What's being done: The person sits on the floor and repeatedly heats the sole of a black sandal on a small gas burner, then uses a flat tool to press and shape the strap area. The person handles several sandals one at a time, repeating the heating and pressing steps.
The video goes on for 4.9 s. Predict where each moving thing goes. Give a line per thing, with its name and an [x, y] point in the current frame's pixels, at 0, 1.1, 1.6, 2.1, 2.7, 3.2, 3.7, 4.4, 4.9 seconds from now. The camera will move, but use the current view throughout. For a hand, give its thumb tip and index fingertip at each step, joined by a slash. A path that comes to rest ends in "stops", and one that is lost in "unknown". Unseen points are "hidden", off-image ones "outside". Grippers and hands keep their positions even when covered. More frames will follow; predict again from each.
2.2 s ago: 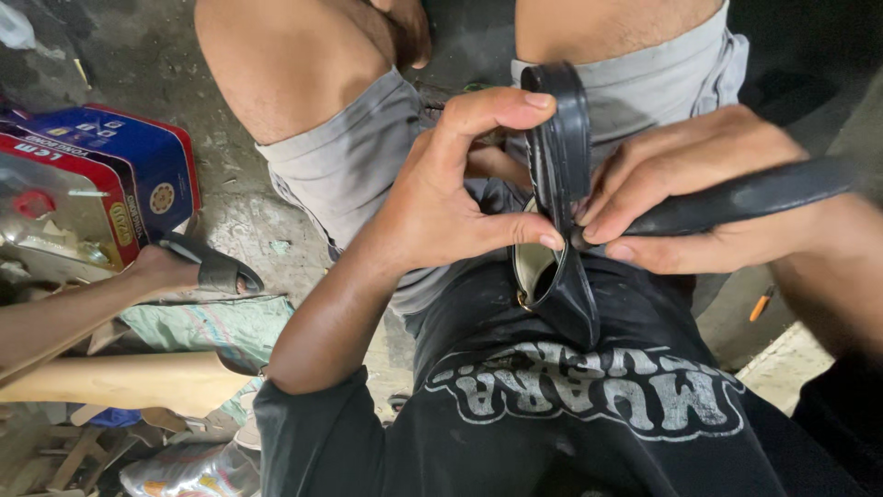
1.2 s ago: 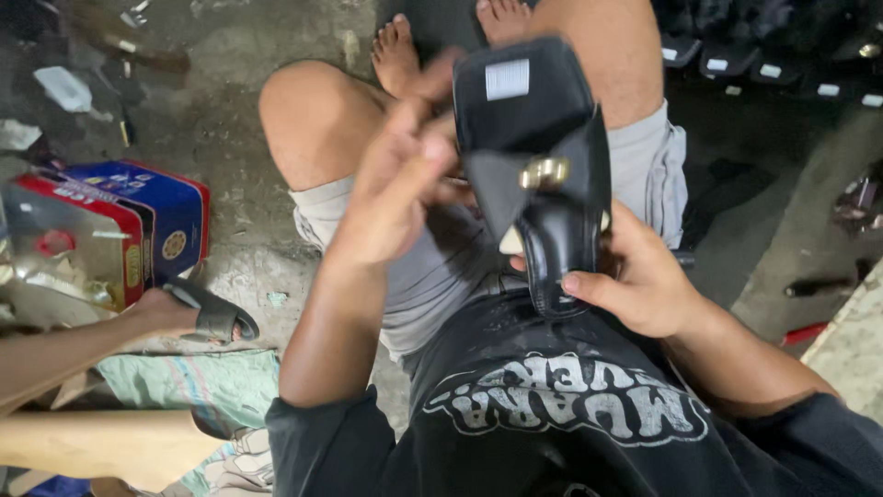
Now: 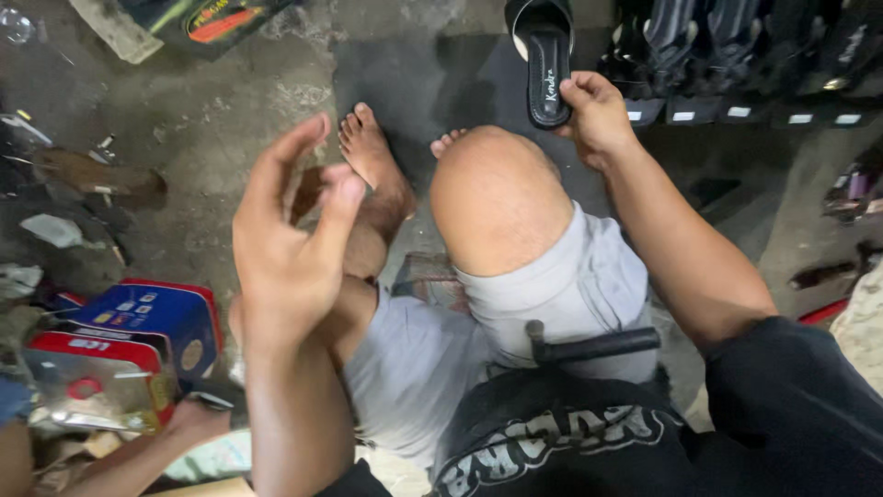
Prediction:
black sandal with gold buckle: [544, 48] hidden [771, 30] [771, 30] [771, 30] [771, 30] hidden hidden hidden
left hand: [353, 183]/[311, 124] [347, 204]/[312, 133] [354, 200]/[317, 131] [365, 192]/[332, 126] [362, 208]/[323, 145] [372, 184]/[331, 123] [411, 99]/[362, 35] [469, 135]/[434, 78] [145, 244]/[179, 205]

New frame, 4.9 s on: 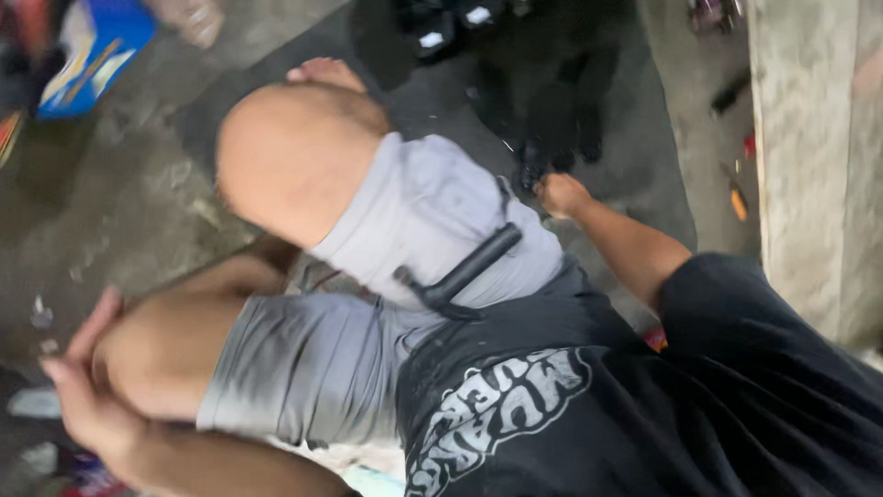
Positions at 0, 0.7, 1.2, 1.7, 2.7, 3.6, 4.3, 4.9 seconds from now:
black rubber sole with heel: hidden hidden outside outside outside outside outside [349, 90]
left hand: [57, 351]/[85, 309] outside [36, 80]/outside outside outside outside outside [296, 131]/[300, 126]
right hand: [525, 181]/[533, 186] outside outside outside outside outside outside outside

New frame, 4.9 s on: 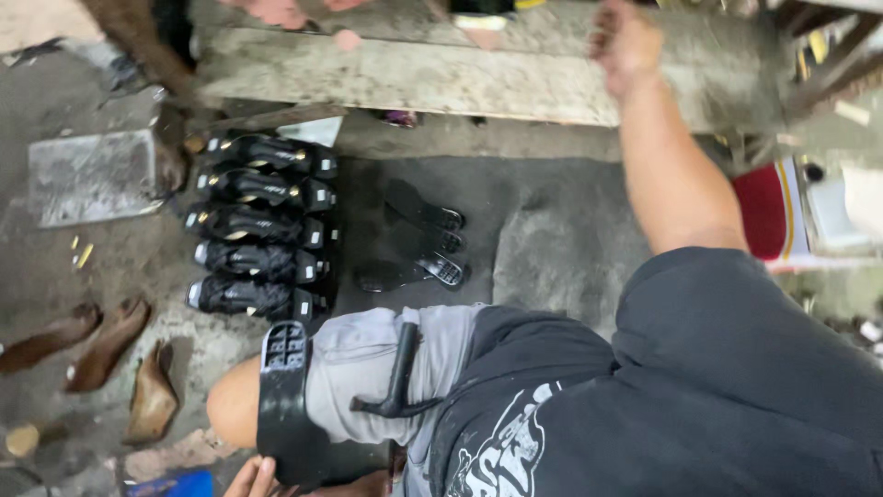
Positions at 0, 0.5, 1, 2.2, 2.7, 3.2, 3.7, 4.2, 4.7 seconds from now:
black rubber sole with heel: [286, 407] [302, 388] [302, 388] [302, 388] [302, 388] [302, 388] [302, 388] [302, 388] [316, 388]
right hand: outside [771, 62]/[748, 74] outside outside outside outside outside [241, 439]/[244, 435] [289, 393]/[293, 380]

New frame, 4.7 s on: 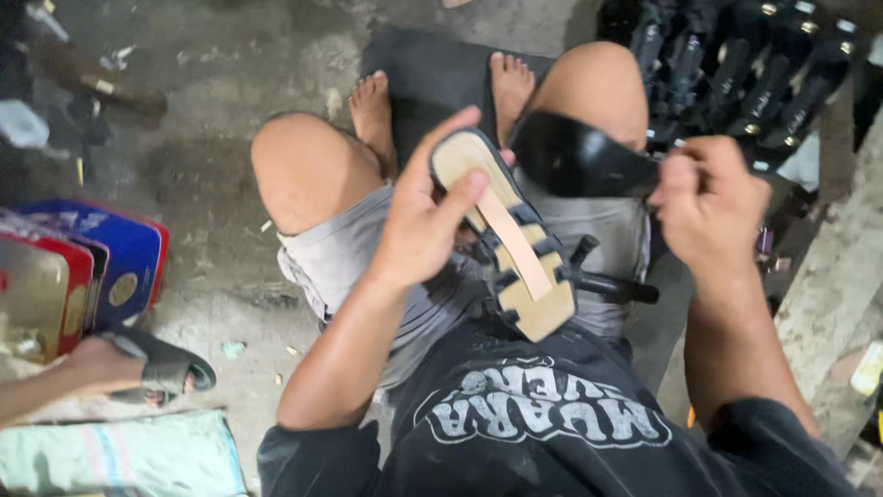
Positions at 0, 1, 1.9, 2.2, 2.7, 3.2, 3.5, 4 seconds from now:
black rubber sole with heel: [600, 163] [536, 272] [527, 290] [518, 288] [535, 216] [549, 221] [551, 221] [539, 230]
black sandal upper with woven straps: [504, 235] [480, 253] [488, 259] [495, 261] [532, 162] [519, 186] [529, 182] [524, 205]
left hand: [481, 173]/[474, 113] [383, 230]/[483, 142] [498, 238]/[489, 178] [491, 225]/[483, 178] [435, 242]/[402, 185] [507, 260]/[500, 261] [509, 260]/[507, 256] [517, 247]/[517, 183]
right hand: [669, 161]/[670, 162] [543, 241]/[535, 198] [523, 250]/[530, 188] [519, 251]/[511, 203] [611, 197]/[632, 179] [568, 178]/[575, 154] [590, 165]/[609, 142] [551, 227]/[566, 203]

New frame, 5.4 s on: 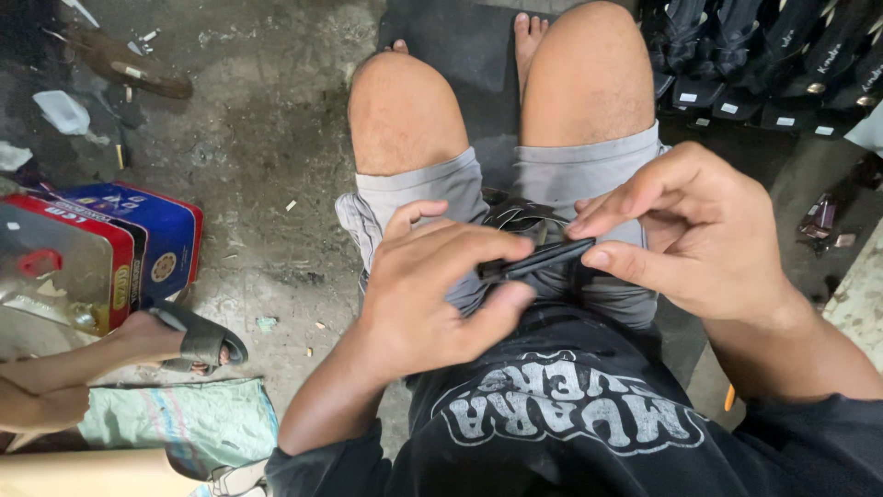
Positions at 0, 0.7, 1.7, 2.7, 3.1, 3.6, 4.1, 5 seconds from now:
black rubber sole with heel: [541, 262] [558, 170] [595, 153] [714, 205] [623, 202] [557, 184] [557, 185] [581, 138]
black sandal upper with woven straps: [531, 235] [550, 196] [592, 166] [699, 272] [591, 283] [543, 206] [539, 213] [584, 114]
left hand: [515, 285]/[514, 255] [528, 215]/[510, 172] [587, 170]/[591, 155] [676, 308]/[681, 232] [568, 292]/[531, 252] [536, 216]/[496, 172] [536, 231]/[499, 223] [515, 220]/[504, 179]
right hand: [603, 254]/[628, 207] [611, 197]/[631, 155] [641, 178]/[643, 142] [704, 327]/[738, 253] [610, 317]/[586, 254] [540, 190]/[540, 148] [537, 223]/[544, 206] [565, 219]/[554, 184]

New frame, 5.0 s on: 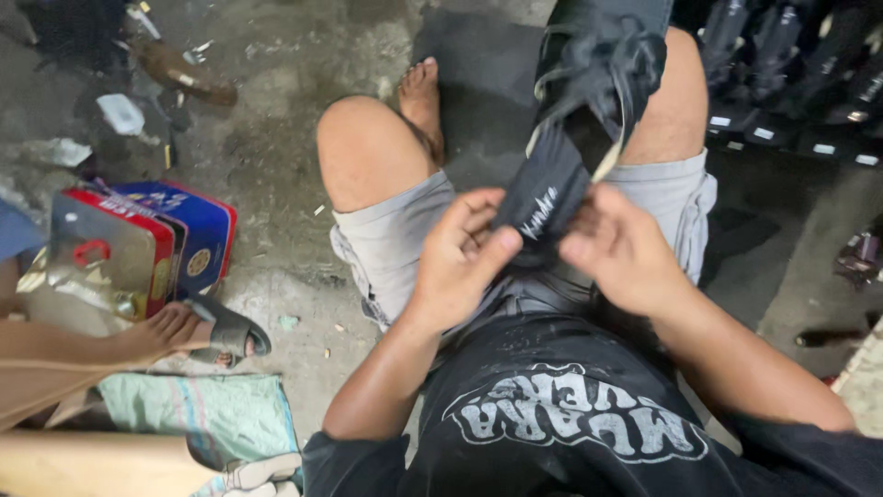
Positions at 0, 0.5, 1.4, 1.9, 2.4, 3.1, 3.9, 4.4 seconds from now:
black-handled hammer: [636, 293] [636, 293] [642, 277] [645, 269] [598, 301] [593, 278] [593, 255] [590, 248]
black rubber sole with heel: [579, 155] [537, 200] [503, 214] [499, 261] [508, 257] [512, 262] [513, 269] [516, 272]
black sandal upper with woven straps: [582, 131] [535, 182] [482, 210] [475, 259] [486, 257] [487, 258] [488, 261] [491, 264]
left hand: [514, 234]/[505, 193] [544, 204]/[514, 158] [505, 239]/[424, 133] [503, 307]/[464, 190] [520, 320]/[478, 188] [505, 300]/[487, 202] [511, 290]/[491, 194] [513, 279]/[493, 197]
right hand: [563, 233]/[553, 199] [565, 209]/[541, 194] [520, 280]/[523, 217] [632, 288]/[620, 230] [551, 323]/[542, 308] [546, 299]/[538, 282] [550, 287]/[537, 271] [545, 280]/[532, 264]

